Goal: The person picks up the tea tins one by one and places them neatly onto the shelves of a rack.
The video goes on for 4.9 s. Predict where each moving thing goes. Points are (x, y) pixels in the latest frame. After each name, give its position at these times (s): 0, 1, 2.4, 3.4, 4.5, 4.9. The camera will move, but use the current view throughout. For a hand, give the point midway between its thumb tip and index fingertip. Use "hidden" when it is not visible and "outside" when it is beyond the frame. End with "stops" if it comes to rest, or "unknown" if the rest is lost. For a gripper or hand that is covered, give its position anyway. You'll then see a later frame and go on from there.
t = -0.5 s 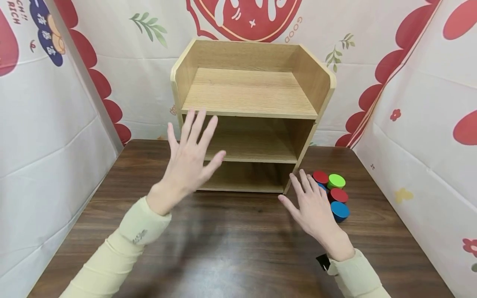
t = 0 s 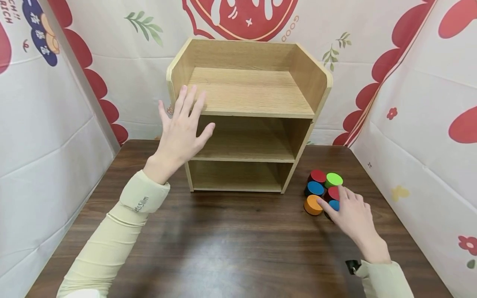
blue tea tin: (335, 206) (336, 210) (333, 191) (314, 165) (283, 130) (270, 111)
left hand: (218, 109) (215, 115) stops
right hand: (336, 194) (344, 211) (341, 190) (322, 164) (290, 133) (277, 114)

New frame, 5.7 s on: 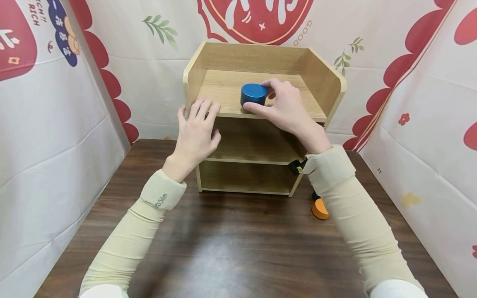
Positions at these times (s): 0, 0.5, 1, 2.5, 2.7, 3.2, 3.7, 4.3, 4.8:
orange tea tin: (320, 209) (320, 209) (320, 209) (320, 209) (320, 209) (320, 209) (324, 206) (322, 206) (322, 200)
right hand: (262, 97) (254, 96) (250, 96) (302, 136) (317, 154) (336, 188) (330, 206) (328, 210) (328, 199)

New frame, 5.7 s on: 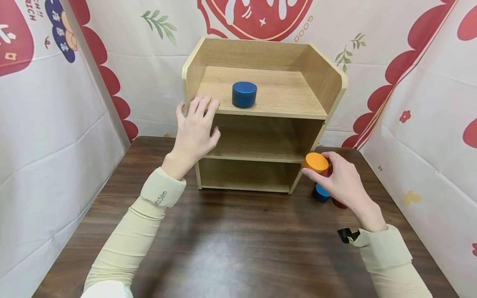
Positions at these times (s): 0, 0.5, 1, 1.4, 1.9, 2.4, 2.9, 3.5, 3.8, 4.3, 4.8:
orange tea tin: (315, 164) (310, 143) (301, 112) (291, 96) (287, 93) stops
red tea tin: (338, 204) (338, 204) (338, 204) (338, 204) (338, 204) (338, 204) (338, 204) (338, 204) (338, 204) (338, 204) (345, 195)
left hand: (225, 114) (225, 115) (225, 115) (225, 114) (225, 115) (225, 114) (227, 130) (224, 158) stops
right hand: (320, 164) (314, 146) (304, 114) (295, 97) (290, 93) (289, 94) (297, 92) (323, 123) (339, 157) (352, 193) (351, 198)

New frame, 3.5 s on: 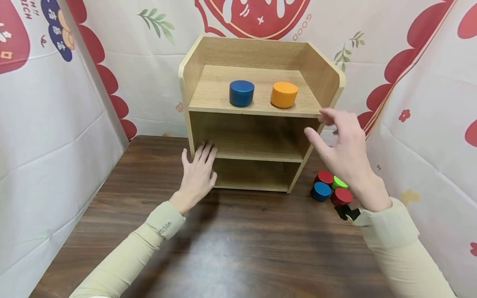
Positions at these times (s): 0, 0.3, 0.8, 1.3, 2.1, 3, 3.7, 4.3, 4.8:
red tea tin: (342, 197) (342, 197) (342, 197) (341, 196) (340, 190) (324, 175) (302, 167) (277, 156) (255, 148)
right hand: (320, 122) (337, 156) (350, 192) (350, 197) (349, 190) (333, 175) (311, 169) (284, 157) (262, 148)

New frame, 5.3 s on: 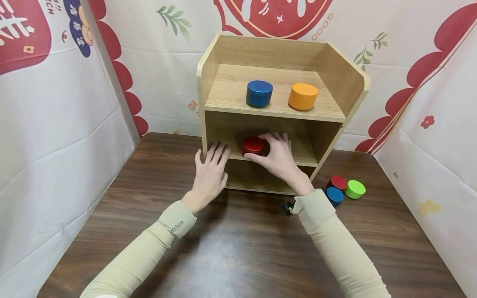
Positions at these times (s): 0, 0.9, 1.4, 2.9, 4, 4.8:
blue tea tin: (335, 197) (335, 197) (335, 197) (334, 196) (330, 186) (317, 176)
right hand: (260, 147) (263, 152) (300, 173) (342, 198) (340, 187) (326, 177)

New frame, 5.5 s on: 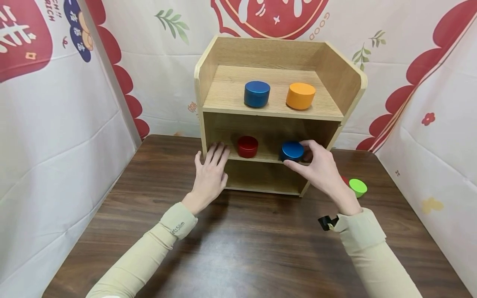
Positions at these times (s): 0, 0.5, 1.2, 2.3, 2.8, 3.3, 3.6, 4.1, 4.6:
blue tea tin: (291, 152) (282, 147) stops
red tea tin: (345, 180) (345, 180) (345, 180) (345, 180) (345, 180) (338, 182) (337, 181) (338, 179) (334, 174)
right hand: (300, 154) (292, 148) (290, 148) (343, 175) (349, 190) (347, 188) (346, 186) (347, 181) (343, 176)

